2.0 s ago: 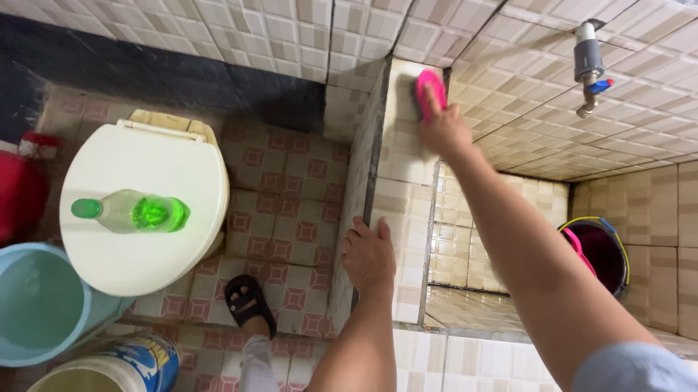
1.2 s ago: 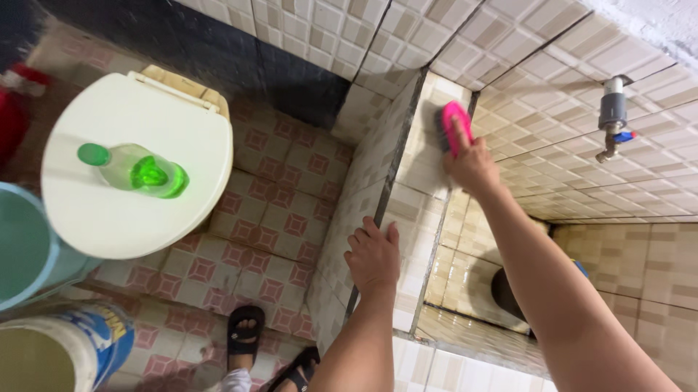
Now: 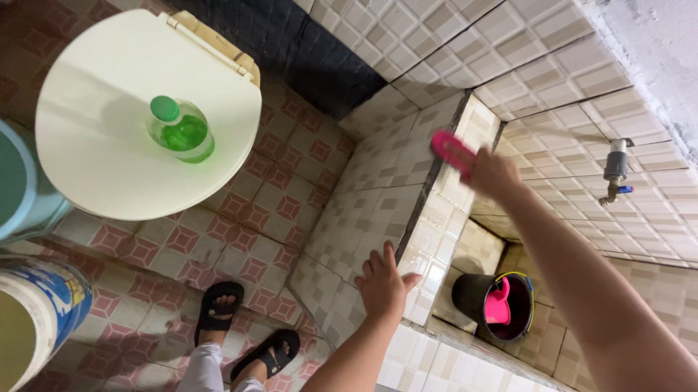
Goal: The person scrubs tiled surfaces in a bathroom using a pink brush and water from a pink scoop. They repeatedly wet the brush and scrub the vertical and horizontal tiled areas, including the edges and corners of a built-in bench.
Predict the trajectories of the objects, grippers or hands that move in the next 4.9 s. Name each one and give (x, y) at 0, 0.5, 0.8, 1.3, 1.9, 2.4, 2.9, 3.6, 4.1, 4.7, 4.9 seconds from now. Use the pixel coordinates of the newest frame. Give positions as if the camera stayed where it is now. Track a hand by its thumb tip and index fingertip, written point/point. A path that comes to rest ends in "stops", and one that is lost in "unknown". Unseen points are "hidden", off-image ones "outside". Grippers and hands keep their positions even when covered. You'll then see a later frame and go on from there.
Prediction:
pink scrub brush: (455, 155) (423, 132) (405, 161) (394, 173) (424, 119) (432, 115) (406, 140) (401, 152) (371, 213) (388, 206) (406, 164)
left hand: (420, 278)/(385, 245) (420, 276)/(385, 247) (420, 275)/(385, 246) (418, 276)/(384, 246) (412, 274)/(380, 248) (409, 275)/(379, 251) (411, 274)/(382, 254) (407, 270)/(382, 256) (361, 207)/(366, 222) (392, 195)/(377, 177) (408, 174)/(402, 154)
right hand: (460, 182)/(445, 145) (436, 145)/(440, 134) (415, 167)/(417, 158) (409, 179)/(409, 170) (435, 125)/(438, 115) (437, 126)/(452, 108) (409, 146)/(423, 130) (407, 164)/(413, 154) (383, 230)/(382, 202) (441, 185)/(472, 193) (426, 180)/(461, 181)

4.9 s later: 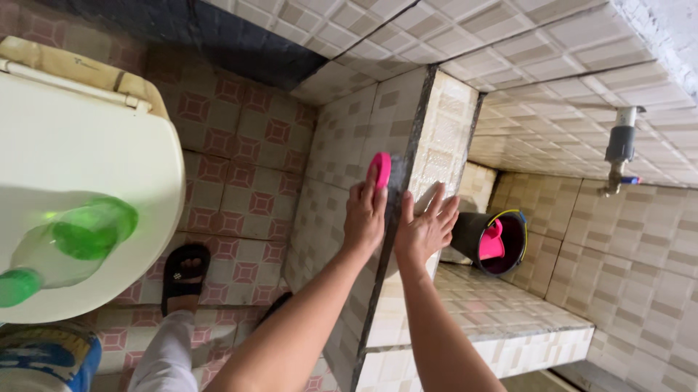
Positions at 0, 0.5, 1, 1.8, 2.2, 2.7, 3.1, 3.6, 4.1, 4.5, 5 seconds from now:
pink scrub brush: (381, 180) (379, 190) (382, 179) (400, 106) (388, 159) (382, 183) (388, 133) (373, 115) (347, 170) (344, 172) (355, 150)
left hand: (384, 192)/(374, 167) (377, 204)/(367, 178) (382, 194)/(373, 170) (400, 121)/(392, 99) (389, 174)/(383, 151) (380, 196)/(374, 171) (386, 147)/(380, 123) (372, 132)/(362, 112) (347, 187)/(339, 172) (346, 184)/(337, 166) (358, 162)/(345, 145)

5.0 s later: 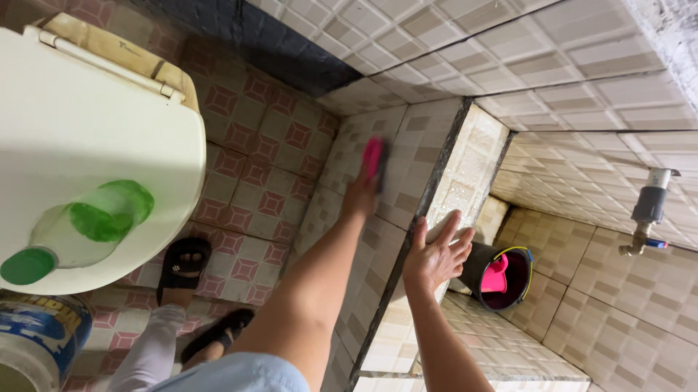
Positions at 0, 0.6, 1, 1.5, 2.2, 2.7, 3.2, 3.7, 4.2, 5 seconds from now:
pink scrub brush: (375, 162) (381, 149) (387, 165) (353, 224) (366, 242) (328, 329) (371, 267) (364, 265) (370, 270) (331, 330)
left hand: (377, 175)/(366, 156) (381, 167)/(369, 148) (391, 181)/(380, 163) (356, 238)/(344, 218) (365, 264)/(356, 240) (328, 349)/(318, 322) (366, 298)/(358, 273) (360, 287)/(352, 265) (367, 292)/(362, 274) (328, 353)/(322, 329)
right hand: (420, 220)/(459, 212) (420, 218)/(459, 211) (420, 217)/(459, 211) (423, 216)/(460, 211) (432, 212)/(463, 206) (406, 317)/(438, 309) (392, 352)/(418, 341) stops

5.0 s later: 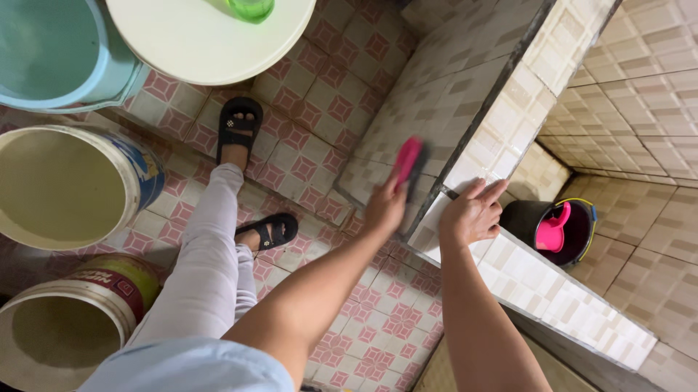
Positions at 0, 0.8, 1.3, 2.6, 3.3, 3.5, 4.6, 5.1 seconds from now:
pink scrub brush: (409, 166) (374, 184) (413, 103) (429, 46) (406, 82) (442, 47) (378, 150) (373, 170)
left hand: (403, 187)/(398, 169) (377, 195)/(367, 177) (412, 117)/(404, 103) (431, 50)/(422, 43) (411, 85)/(402, 82) (443, 58)/(433, 48) (383, 154)/(374, 139) (376, 175)/(370, 163)
right hand: (479, 182)/(506, 181) (480, 184)/(506, 183) (479, 175)/(507, 177) (474, 176)/(502, 177) (475, 170)/(502, 172) (474, 167)/(501, 169) (474, 157)/(502, 160) (470, 164)/(497, 165)

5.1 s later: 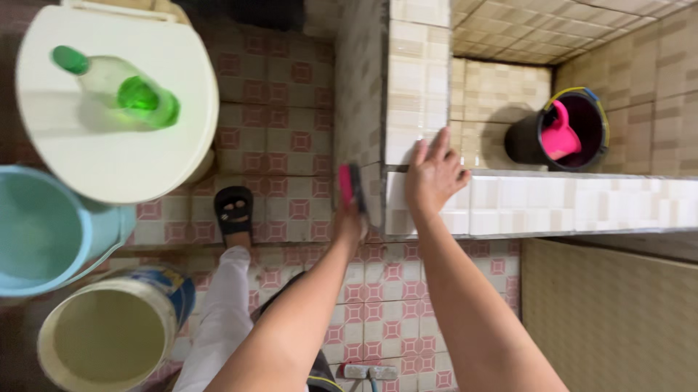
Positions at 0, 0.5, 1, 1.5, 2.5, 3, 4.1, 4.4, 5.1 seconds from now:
pink scrub brush: (350, 189) (353, 164) (357, 120) (388, 148) (452, 19) (430, 110) (423, 125) (412, 2) outside
left hand: (353, 193)/(345, 185) (356, 174)/(349, 162) (362, 143)/(355, 130) (391, 182)/(382, 154) (422, 49)/(446, 19) (398, 129)/(429, 106) (396, 143)/(422, 113) (389, 34)/outside outside
right hand: (420, 142)/(447, 128) (420, 145)/(446, 131) (419, 145)/(447, 132) (432, 146)/(457, 128) (445, 137)/(467, 128) (440, 135)/(463, 126) (428, 145)/(451, 133) (425, 148)/(449, 135) (415, 154)/(438, 142)

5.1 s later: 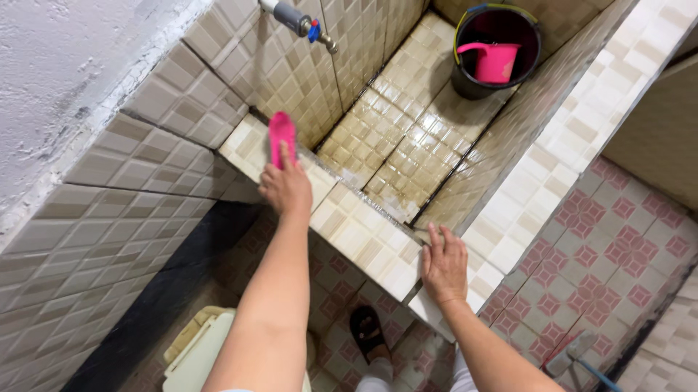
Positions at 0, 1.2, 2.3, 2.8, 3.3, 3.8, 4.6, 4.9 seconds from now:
pink scrub brush: (282, 139) (276, 178) (272, 212) stops
pink water scoop: (494, 62) (494, 62) (494, 62) (496, 92) (518, 60) (493, 79) (502, 70) (496, 75)
left hand: (302, 167)/(283, 144) (289, 191)/(260, 175) (318, 293)/(297, 296) (347, 256)/(314, 258) (357, 253)/(322, 256) (358, 254)/(324, 258) stops
right hand: (425, 250)/(433, 226) (452, 133)/(449, 126) (378, 166)/(372, 157) (491, 69)/(489, 71) (475, 38)/(476, 47) (504, 65)/(508, 60) (507, 61)/(513, 55) (501, 63)/(507, 61)

